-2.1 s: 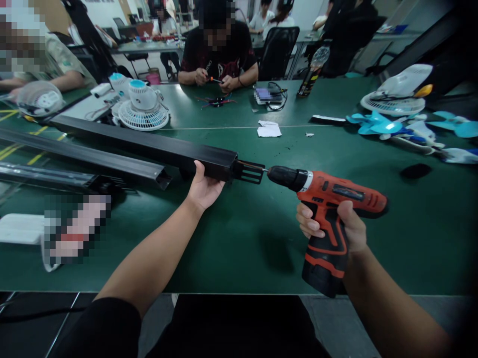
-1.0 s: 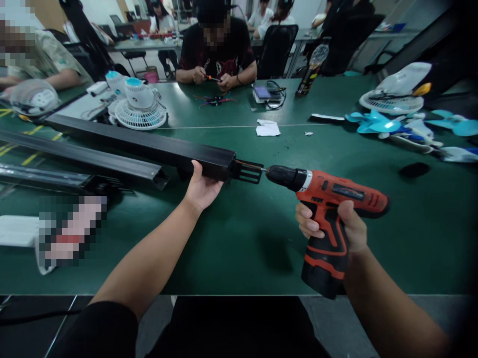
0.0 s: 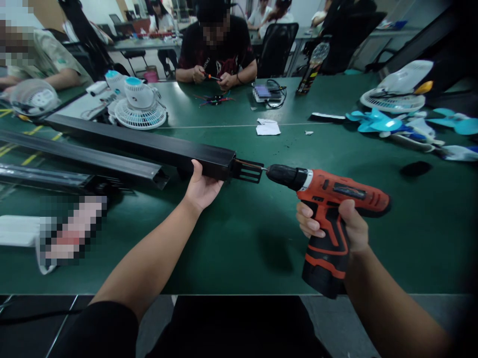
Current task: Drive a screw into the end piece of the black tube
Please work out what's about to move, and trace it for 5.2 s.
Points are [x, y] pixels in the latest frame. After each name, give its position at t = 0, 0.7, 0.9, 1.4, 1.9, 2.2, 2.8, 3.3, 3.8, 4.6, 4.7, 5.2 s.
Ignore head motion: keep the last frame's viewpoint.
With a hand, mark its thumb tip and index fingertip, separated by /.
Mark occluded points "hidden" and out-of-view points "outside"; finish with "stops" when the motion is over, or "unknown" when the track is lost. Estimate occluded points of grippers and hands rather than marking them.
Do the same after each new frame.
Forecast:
right hand: [354, 200]/[308, 215] [352, 201]/[309, 214] [352, 200]/[308, 216] [352, 200]/[307, 212] [353, 200]/[306, 213] [352, 200]/[309, 215] [352, 201]/[308, 214] [352, 200]/[308, 213] [354, 198]/[304, 196] [353, 201]/[304, 195] [353, 201]/[304, 197] [353, 203]/[303, 199]

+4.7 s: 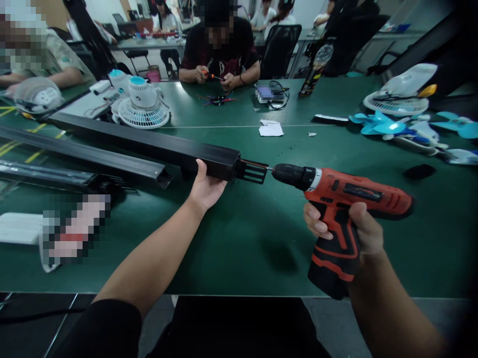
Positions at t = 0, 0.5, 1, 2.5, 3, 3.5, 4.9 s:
left hand: [196, 151]/[216, 150] [196, 153]/[218, 151] [196, 152]/[216, 152] [199, 153]/[213, 151] [200, 154]/[208, 151] [193, 151]/[211, 150] [190, 151]/[205, 148]
right hand: [360, 203]/[309, 199] [360, 205]/[308, 201] [359, 205]/[310, 216] [360, 204]/[310, 214] [360, 203]/[309, 207] [361, 204]/[309, 205] [371, 205]/[310, 206]

